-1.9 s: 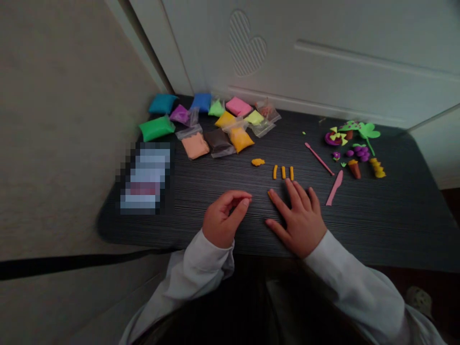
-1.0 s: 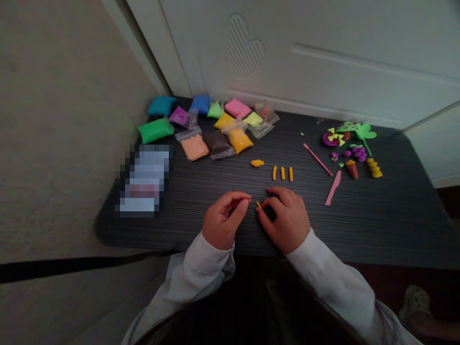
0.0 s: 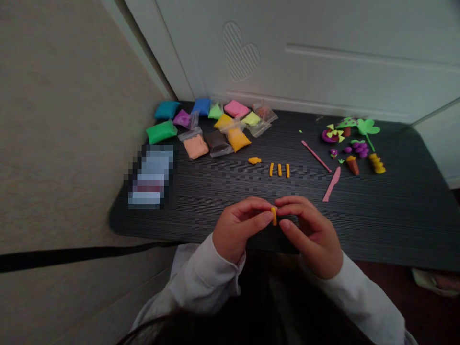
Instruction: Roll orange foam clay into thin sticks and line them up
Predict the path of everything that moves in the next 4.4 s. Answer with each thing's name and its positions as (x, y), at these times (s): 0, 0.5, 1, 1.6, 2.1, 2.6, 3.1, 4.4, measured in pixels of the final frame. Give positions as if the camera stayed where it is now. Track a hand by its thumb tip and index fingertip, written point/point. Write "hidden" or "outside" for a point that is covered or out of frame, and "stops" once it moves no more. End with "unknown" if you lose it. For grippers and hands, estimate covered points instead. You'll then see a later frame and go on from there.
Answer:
left hand: (274, 215)/(274, 211) (279, 217)/(276, 215) (279, 221)/(280, 221) (278, 220)/(279, 221) (283, 222)/(281, 223) (278, 222)/(277, 218) (273, 218)/(273, 214) (271, 220)/(273, 214)
right hand: (281, 226)/(277, 215) (279, 235)/(275, 209) (280, 232)/(278, 208) (280, 228)/(278, 206) (289, 218)/(283, 208) (286, 212)/(283, 207) (284, 212)/(282, 209) (286, 214)/(282, 214)

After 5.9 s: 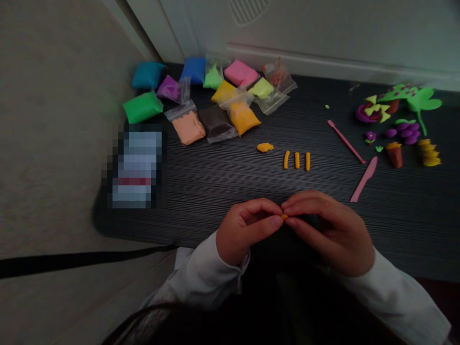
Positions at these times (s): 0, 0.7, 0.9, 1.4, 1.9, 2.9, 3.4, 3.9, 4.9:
thin orange clay stick: (285, 217) (281, 213) (281, 215) (281, 214) (279, 212) (281, 208) (287, 213) (308, 197) (316, 163)
left hand: (282, 221)/(285, 219) (281, 218)/(283, 214) (281, 218)/(285, 215) (280, 218)/(283, 214) (278, 214)/(281, 213) (282, 220)/(286, 220) (290, 228)/(292, 223) (287, 220)/(289, 209) (284, 211)/(287, 209)
right hand: (291, 225)/(283, 215) (298, 223)/(281, 211) (299, 224)/(281, 214) (297, 223)/(281, 211) (279, 229)/(276, 202) (285, 226)/(286, 197) (293, 215)/(290, 208) (313, 195)/(314, 192) (328, 155)/(327, 156)

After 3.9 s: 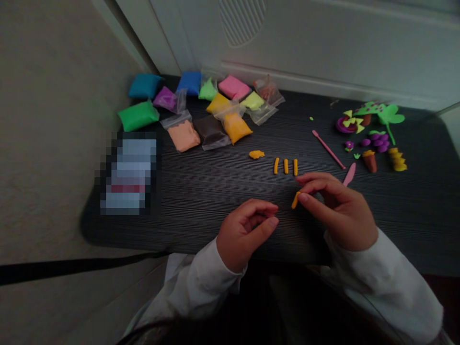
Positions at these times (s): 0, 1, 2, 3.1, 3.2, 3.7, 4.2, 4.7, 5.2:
thin orange clay stick: (295, 200) (303, 169) stops
irregular orange clay lump: (257, 154) (257, 154) (295, 176) (304, 210) (306, 219) (267, 188) (252, 154) (254, 154) (256, 154)
small rounded orange clay piece: hidden hidden hidden hidden hidden outside (330, 246) (294, 209) (299, 209)
left hand: (277, 222)/(279, 211) (274, 214)/(277, 212) (291, 181)/(291, 176) (311, 215)/(289, 205) (308, 219)/(286, 210) (280, 191)/(266, 189) (253, 157)/(258, 153) (252, 158)/(252, 147) (252, 154)/(252, 146)
right hand: (300, 198)/(300, 195) (313, 162)/(313, 163) (304, 187)/(304, 161) (309, 225)/(298, 204) (306, 230)/(295, 216) (417, 330)/(428, 342) (293, 215)/(277, 202) (297, 215)/(286, 203) (299, 216)/(291, 206)

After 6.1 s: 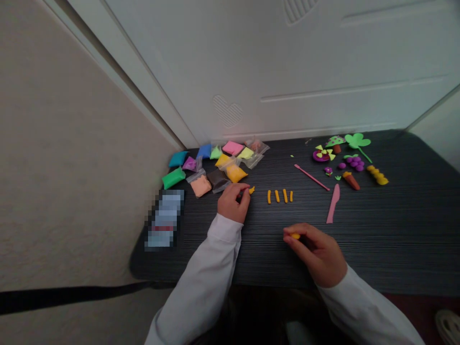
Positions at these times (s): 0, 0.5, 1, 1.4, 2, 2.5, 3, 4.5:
small rounded orange clay piece: (295, 236) (293, 235) (291, 234) (295, 227) (288, 226) (275, 229) (265, 223) (257, 222)
left hand: (248, 191)/(250, 188) (248, 191)/(250, 188) (249, 191)/(251, 188) (249, 192)/(252, 188) (274, 230)/(280, 226) (276, 231)/(279, 228) (267, 221)/(274, 217) (259, 227)/(256, 214)
right hand: (288, 241)/(286, 235) (298, 239)/(301, 258) (289, 239)/(293, 233) (298, 232)/(291, 223) (291, 235)/(284, 221) (286, 238)/(280, 217) (294, 231)/(287, 218) (291, 231)/(284, 220)

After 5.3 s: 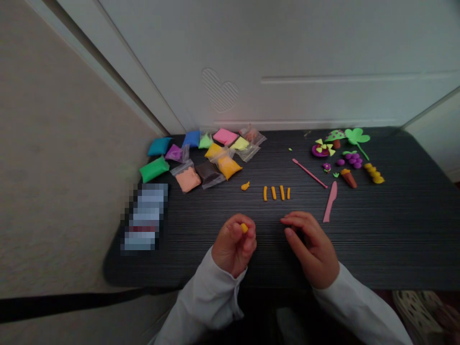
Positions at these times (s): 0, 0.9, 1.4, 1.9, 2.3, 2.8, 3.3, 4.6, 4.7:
small rounded orange clay piece: (244, 228) (252, 217) (241, 222) (240, 227) (233, 227) (251, 216) (251, 223) (277, 249) (278, 245)
left hand: (241, 223)/(246, 225) (253, 221)/(257, 211) (238, 215)/(248, 222) (236, 219)/(245, 228) (235, 208)/(234, 238) (250, 217)/(256, 210) (247, 220)/(254, 225) (277, 256)/(278, 247) (275, 247)/(280, 240)
right hand: (289, 234)/(282, 223) (288, 233)/(280, 223) (287, 234)/(281, 224) (286, 234)/(280, 224) (287, 234)/(280, 224) (286, 234)/(279, 224) (287, 234)/(281, 224) (280, 255)/(273, 240) (280, 252)/(274, 238)

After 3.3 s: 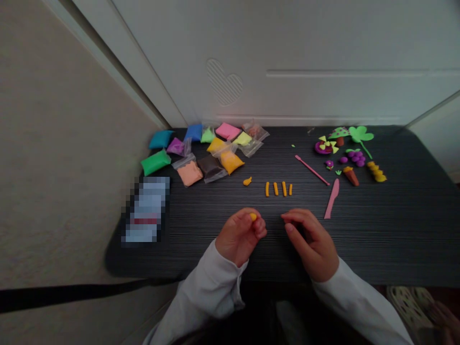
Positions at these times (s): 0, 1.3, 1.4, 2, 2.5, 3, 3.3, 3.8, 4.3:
small rounded orange clay piece: (253, 217) (278, 244) (280, 239) (270, 228) (273, 229) (275, 229) (274, 231) (273, 234) (272, 237)
left hand: (250, 213)/(256, 219) (279, 249)/(280, 241) (277, 240)/(282, 234) (228, 204)/(231, 210) stops
right hand: (289, 229)/(283, 219) (282, 249)/(275, 234) (282, 246)/(276, 232) (273, 240)/(279, 224) (262, 253)/(255, 232) (282, 241)/(273, 227) (280, 257)/(272, 226) (283, 261)/(275, 228) (278, 267)/(269, 233)

